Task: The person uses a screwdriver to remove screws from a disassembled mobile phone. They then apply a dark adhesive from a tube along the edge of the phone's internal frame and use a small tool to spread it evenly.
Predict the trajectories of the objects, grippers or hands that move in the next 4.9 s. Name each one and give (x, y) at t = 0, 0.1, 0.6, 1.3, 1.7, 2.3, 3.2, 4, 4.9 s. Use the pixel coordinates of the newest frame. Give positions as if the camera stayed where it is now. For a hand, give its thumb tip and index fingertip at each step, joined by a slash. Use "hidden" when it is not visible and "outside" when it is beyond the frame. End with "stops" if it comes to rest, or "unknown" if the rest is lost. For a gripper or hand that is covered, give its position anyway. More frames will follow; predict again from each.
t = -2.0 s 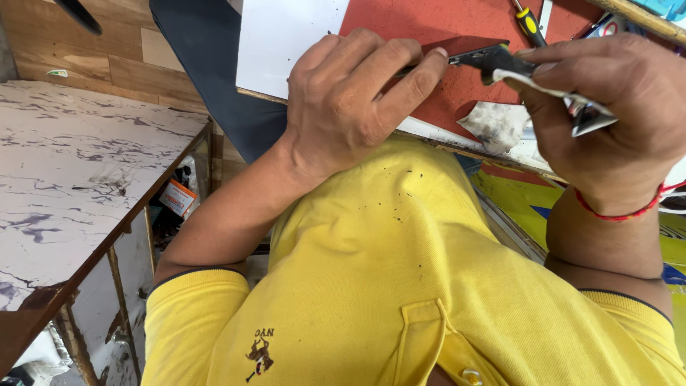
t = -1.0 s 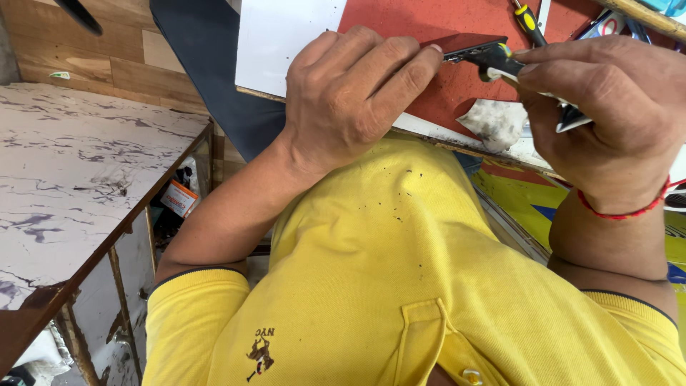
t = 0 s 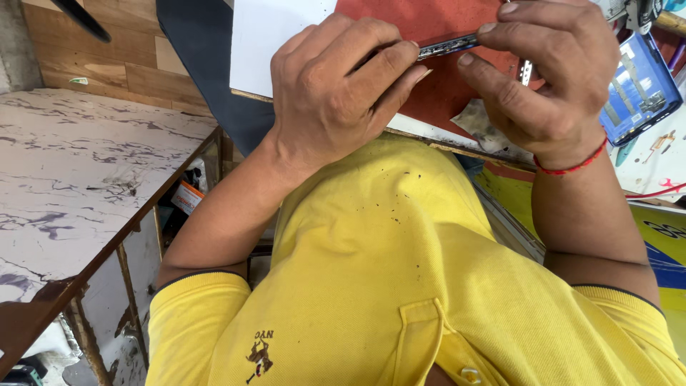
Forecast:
adhesive tube with black nozzle: hidden hidden (581, 40) (525, 70) (521, 67) (527, 67) (549, 65) hidden hidden
left hand: (416, 68)/(409, 51) (416, 66)/(409, 49) (413, 60)/(406, 48) (402, 56)/(406, 48) (400, 54)/(406, 48) (401, 56)/(406, 47) (402, 54)/(406, 46) (406, 61)/(411, 37) (401, 55)/(407, 37)
right hand: (478, 63)/(471, 67) (491, 57)/(491, 57) (579, 64)/(627, 28) (521, 78)/(536, 62) (519, 76)/(529, 56) (521, 73)/(533, 52) (546, 75)/(566, 50) (496, 74)/(496, 76) (463, 56)/(452, 55)

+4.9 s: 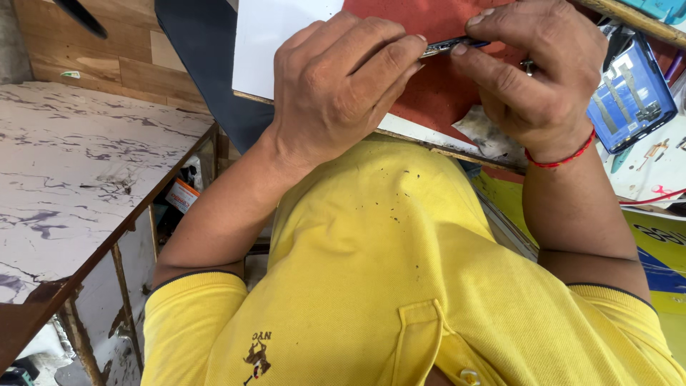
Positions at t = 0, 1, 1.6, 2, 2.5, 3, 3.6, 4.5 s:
adhesive tube with black nozzle: hidden (567, 60) (573, 97) (499, 88) (489, 79) (489, 80) (618, 86) hidden
left hand: (410, 58)/(418, 41) (396, 64)/(416, 56) (414, 65)/(412, 49) (411, 64)/(412, 49) (403, 64)/(414, 50) (405, 64)/(415, 51) (411, 69)/(409, 50) (412, 66)/(412, 48)
right hand: (471, 60)/(461, 59) (555, 94)/(612, 57) (531, 102)/(591, 86) (503, 94)/(538, 78) (506, 88)/(518, 72) (518, 85)/(513, 69) (586, 95)/(604, 76) (486, 59)/(468, 57)

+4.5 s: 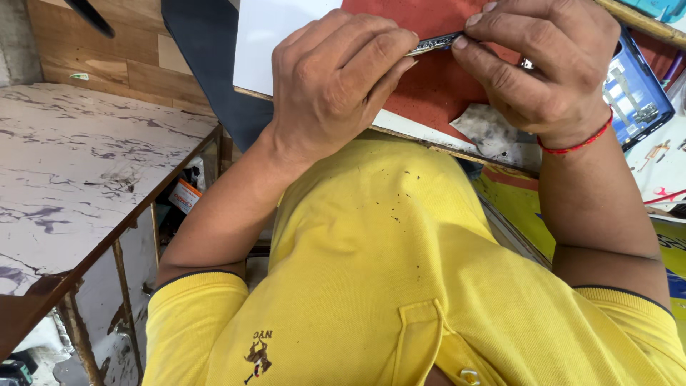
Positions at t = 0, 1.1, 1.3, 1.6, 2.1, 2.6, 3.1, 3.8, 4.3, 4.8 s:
left hand: (409, 58)/(408, 39) (397, 56)/(423, 44) (397, 59)/(420, 45) (396, 60)/(419, 44) (398, 59)/(419, 47) (400, 56)/(422, 41) (403, 56)/(422, 49) (399, 55)/(418, 44) (406, 46)/(411, 33) (439, 37)/(432, 15)
right hand: (483, 52)/(464, 48) (492, 47)/(468, 49) (493, 39)/(474, 42) (479, 33)/(474, 26) (467, 45)/(477, 36) (470, 42)/(482, 29) (473, 46)/(486, 29) (473, 51)/(449, 49) (477, 51)/(455, 53) (468, 38)/(450, 47)

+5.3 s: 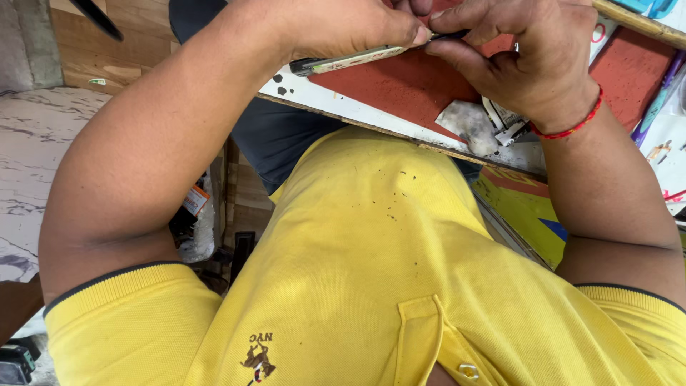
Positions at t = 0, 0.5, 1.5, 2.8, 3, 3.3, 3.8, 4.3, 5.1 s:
mobile phone without back cover: (381, 51) (365, 41) (395, 40) (395, 39) (393, 40) (395, 40) (389, 52) (387, 50) (420, 35)
stained white cloth scrap: (468, 125) (468, 125) (387, 54) (382, 49) (378, 49) (380, 53) (483, 109) stops
left hand: (428, 34)/(424, 25) (407, 36)/(402, 33) (439, 23)/(435, 33) (436, 24)/(434, 30) (437, 28)/(436, 31) (435, 28)/(433, 31) (433, 41)/(431, 36) (430, 35)/(423, 40) (422, 28)/(419, 14)
right hand: (447, 48)/(470, 34) (537, 58)/(549, 50) (409, 44)/(396, 33) (408, 57)/(407, 46) (403, 49)/(398, 42) (402, 62)/(395, 64) (534, 49)/(540, 30) (437, 16)/(444, 11) (437, 15)/(444, 14)

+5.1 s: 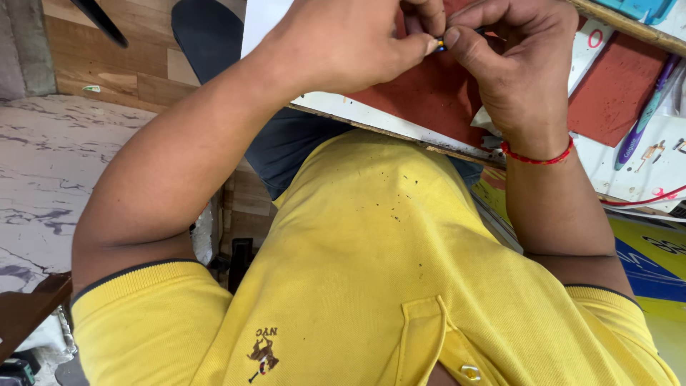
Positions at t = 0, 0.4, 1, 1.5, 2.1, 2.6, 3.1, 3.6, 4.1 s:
mobile phone without back cover: (429, 47) (412, 46) (410, 51) (403, 53) (406, 54) (409, 74) (408, 85) (383, 66) (394, 56)
left hand: (431, 40)/(428, 27) (394, 59)/(398, 51) (392, 61)/(405, 23) (402, 66)/(399, 42) (404, 65)/(393, 47) (378, 90)/(384, 80) (392, 109)/(402, 99) (378, 95)/(383, 58) (392, 124)/(386, 55)
right hand: (446, 29)/(453, 28) (447, 27)/(453, 30) (447, 31)/(453, 37) (459, 25)/(458, 26) (476, 18)/(462, 26) (467, 69)/(485, 16) (447, 60)/(471, 7) (456, 90)/(470, 61) (398, 136)/(426, 71)

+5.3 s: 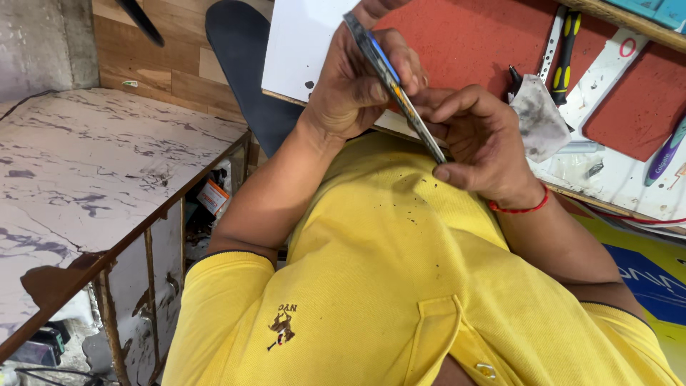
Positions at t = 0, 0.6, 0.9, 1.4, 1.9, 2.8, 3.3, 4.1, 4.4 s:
mobile phone without back cover: (396, 90) (406, 76) (406, 71) (406, 68) (397, 74) (406, 75) (399, 57) (407, 59) (402, 68)
left hand: (382, 96)/outside (396, 80)/(400, 1) (402, 80)/(401, 2) (403, 78)/(400, 9) (391, 79)/(369, 36) (362, 70)/(382, 71) (365, 50)/(382, 56) (357, 50)/(380, 52) (365, 71)/(372, 67)
right hand: (435, 168)/(435, 113) (441, 75)/(436, 78) (431, 75)/(432, 73) (434, 73)/(436, 77) (418, 98)/(426, 84) (426, 99)/(432, 76) (419, 51)/(421, 55) (435, 51)/(437, 58) (435, 80)/(434, 74)

